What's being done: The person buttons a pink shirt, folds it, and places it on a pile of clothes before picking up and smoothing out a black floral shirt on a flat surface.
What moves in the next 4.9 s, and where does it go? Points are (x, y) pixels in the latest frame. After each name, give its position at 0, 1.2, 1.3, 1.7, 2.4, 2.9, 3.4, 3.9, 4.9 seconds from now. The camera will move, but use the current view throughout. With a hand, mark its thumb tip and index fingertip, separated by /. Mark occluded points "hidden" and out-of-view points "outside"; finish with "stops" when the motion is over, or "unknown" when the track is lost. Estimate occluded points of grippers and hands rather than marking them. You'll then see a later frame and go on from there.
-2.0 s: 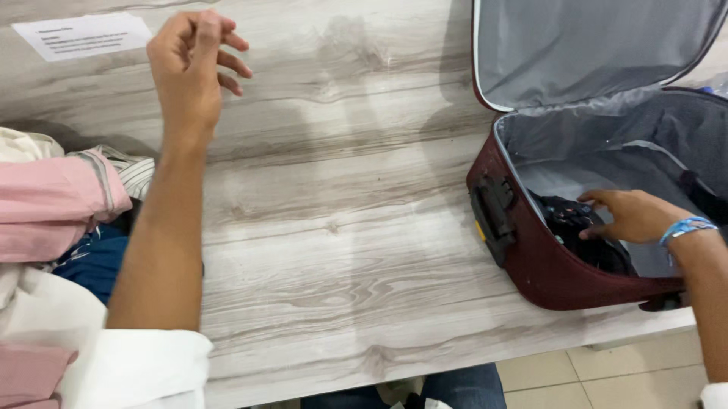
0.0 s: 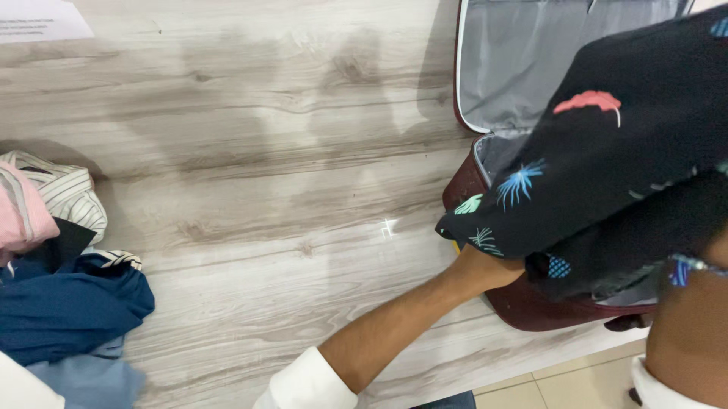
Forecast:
black floral shirt: (614, 159) (331, 221) (333, 253) (339, 282) (373, 286) (380, 270) (374, 253) (377, 263) (365, 271)
left hand: (541, 237)/(539, 221) (384, 230)/(382, 203) (367, 253)/(364, 225) (384, 282)/(383, 247) (318, 289)/(327, 261) (352, 301)/(345, 281) (362, 320)/(356, 285) (355, 302)/(340, 261) (344, 302)/(350, 290)
right hand: (629, 22)/outside (404, 218)/(389, 201) (379, 259)/(369, 243) (359, 305)/(388, 231) (408, 265)/(392, 268) (399, 269)/(382, 263) (388, 267)/(378, 262) (377, 306)/(395, 295) (392, 254)/(388, 258)

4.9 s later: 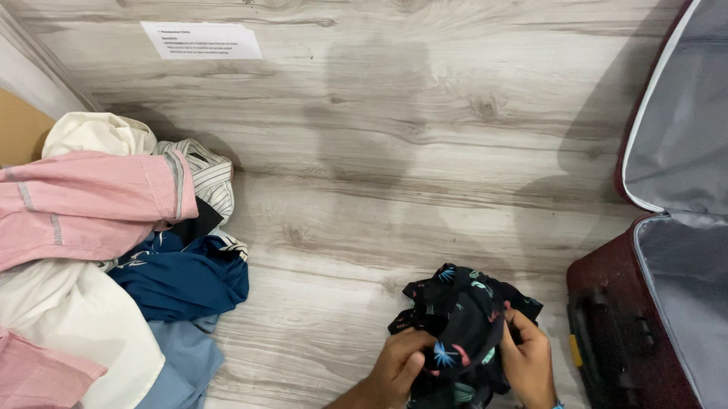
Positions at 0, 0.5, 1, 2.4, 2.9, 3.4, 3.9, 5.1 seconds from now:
black floral shirt: (461, 329) (457, 340) (439, 331) (463, 334) (484, 339) (478, 344) (471, 344) (470, 341)
left hand: (430, 358)/(439, 345) (425, 333)/(419, 316) (382, 304)/(390, 296) (443, 369)/(440, 315) (431, 341)/(432, 325) (423, 325)/(402, 332) (427, 328)/(406, 336) (422, 338)/(415, 319)
right hand: (496, 317)/(490, 319) (466, 352)/(458, 320) (459, 345)/(457, 323) (455, 361)/(451, 335) (540, 318)/(570, 282) (554, 349)/(577, 298) (500, 329)/(505, 303) (509, 362)/(504, 342)

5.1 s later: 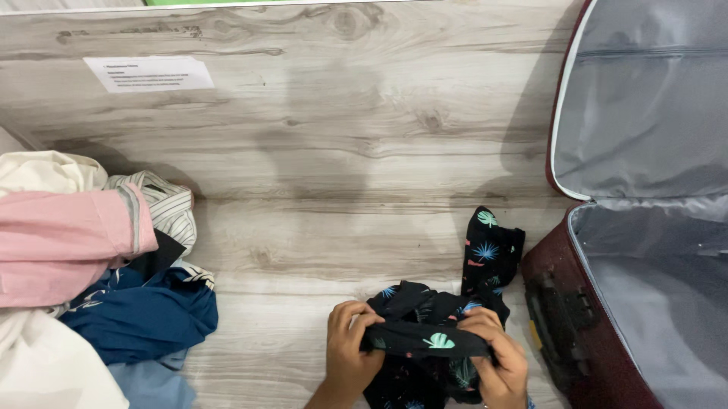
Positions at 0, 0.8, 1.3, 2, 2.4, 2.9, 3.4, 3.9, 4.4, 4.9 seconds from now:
black floral shirt: (432, 335) (438, 334) (425, 334) (441, 338) (459, 333) (444, 332) (432, 338) (425, 338) (429, 338) (427, 350)
left hand: (388, 339)/(379, 320) (353, 306)/(343, 299) (361, 329)/(333, 302) (398, 353)/(393, 329) (409, 344)/(390, 308) (418, 381)/(408, 311) (380, 353)/(396, 304) (384, 354)/(406, 313) (409, 370)/(398, 301) (408, 375)/(409, 320)
right hand: (467, 350)/(462, 331) (547, 309)/(539, 297) (470, 331)/(488, 297) (462, 341)/(465, 321) (518, 313)/(507, 303) (443, 317)/(452, 279) (476, 311)/(478, 303) (441, 343)/(436, 312) (461, 324)/(450, 315) (437, 324)/(437, 315)

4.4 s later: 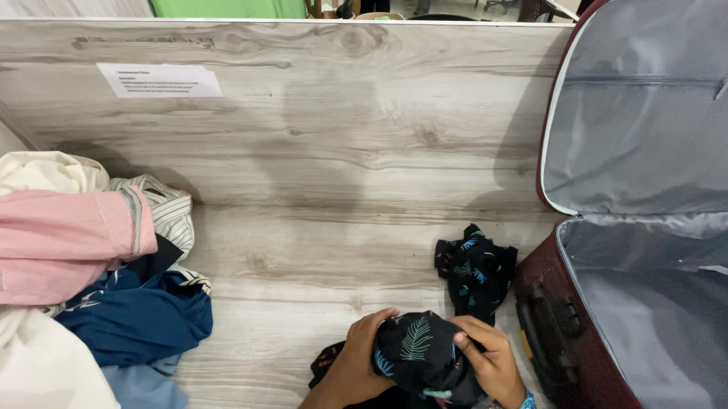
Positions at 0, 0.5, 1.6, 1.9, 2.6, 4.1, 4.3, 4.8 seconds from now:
black floral shirt: (423, 347) (421, 359) (429, 348) (419, 345) (422, 349) (410, 334) (414, 329) (422, 328)
left hand: (404, 379)/(393, 310) (402, 384)/(404, 329) (398, 353)/(394, 346) (371, 316)/(367, 350) (401, 369)/(370, 355) (362, 360)/(386, 353) (360, 346)/(378, 341) (376, 383)/(386, 314)
right hand: (455, 333)/(444, 324) (431, 333)/(431, 324) (480, 313)/(469, 294) (505, 339)/(489, 296) (474, 318)/(477, 299) (437, 364)/(418, 322) (455, 353)/(433, 320) (463, 347)/(461, 316)

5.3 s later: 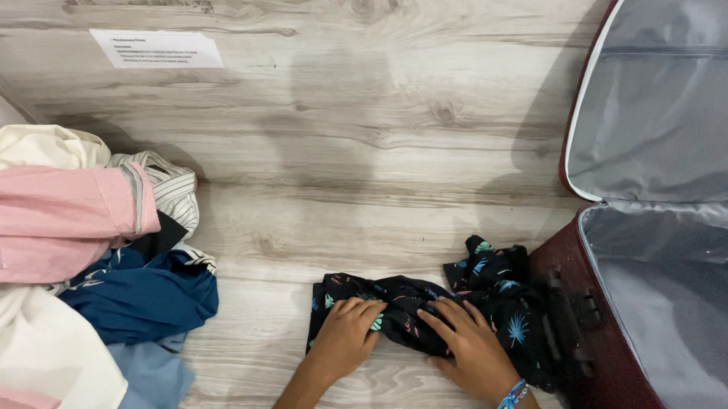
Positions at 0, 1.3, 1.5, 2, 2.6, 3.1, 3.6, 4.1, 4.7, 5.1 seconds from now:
black floral shirt: (432, 309) (437, 316) (439, 317) (435, 314) (433, 321) (427, 327) (425, 331) (423, 335) (441, 336) (436, 345)
left hand: (375, 334)/(381, 303) (374, 351)/(375, 321) (392, 364)/(377, 326) (402, 343)/(390, 335) (389, 358)/(397, 318) (378, 332)/(377, 314) (394, 343)/(392, 314) (379, 330)/(378, 313) (381, 344)/(389, 325) (384, 336)/(371, 347)
right hand: (429, 361)/(418, 307) (454, 352)/(449, 320) (438, 363)/(444, 312) (418, 362)/(416, 308) (430, 335)/(436, 329) (406, 364)/(427, 311) (441, 341)/(437, 323) (408, 376)/(420, 317) (435, 341)/(435, 319) (437, 336)/(435, 330)

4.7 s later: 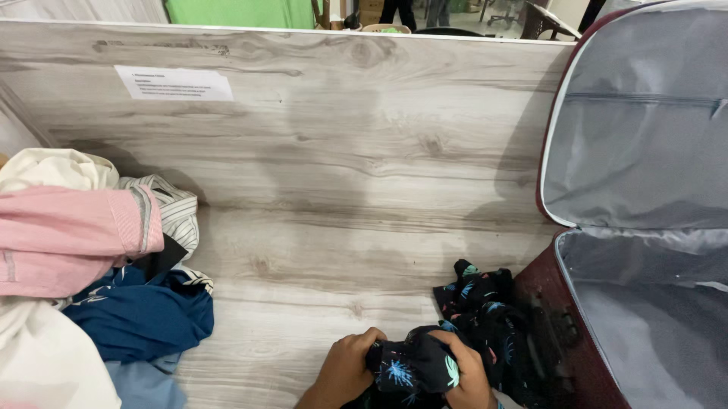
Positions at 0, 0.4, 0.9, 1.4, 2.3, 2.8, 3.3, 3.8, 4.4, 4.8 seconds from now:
black floral shirt: (432, 354) (428, 365) (434, 384) (410, 385) (355, 391) (360, 379) (356, 367) (357, 362) (368, 342) (368, 343)
left hand: (375, 363)/(383, 344) (378, 354)/(365, 367) (401, 384)/(389, 338) (344, 366)/(347, 360) (264, 340)/(252, 329) outside/(329, 343) outside/(309, 354) (318, 380)/(294, 337) (372, 320)/(362, 310) (345, 302)/(343, 300)
right hand: (427, 359)/(426, 338) (429, 354)/(427, 349) (416, 371)/(414, 360) (463, 352)/(461, 343) (460, 319)/(458, 309) (441, 384)/(434, 346) (482, 287)/(476, 280) (469, 343)/(468, 289) (500, 313)/(499, 297) (524, 319)/(531, 306)

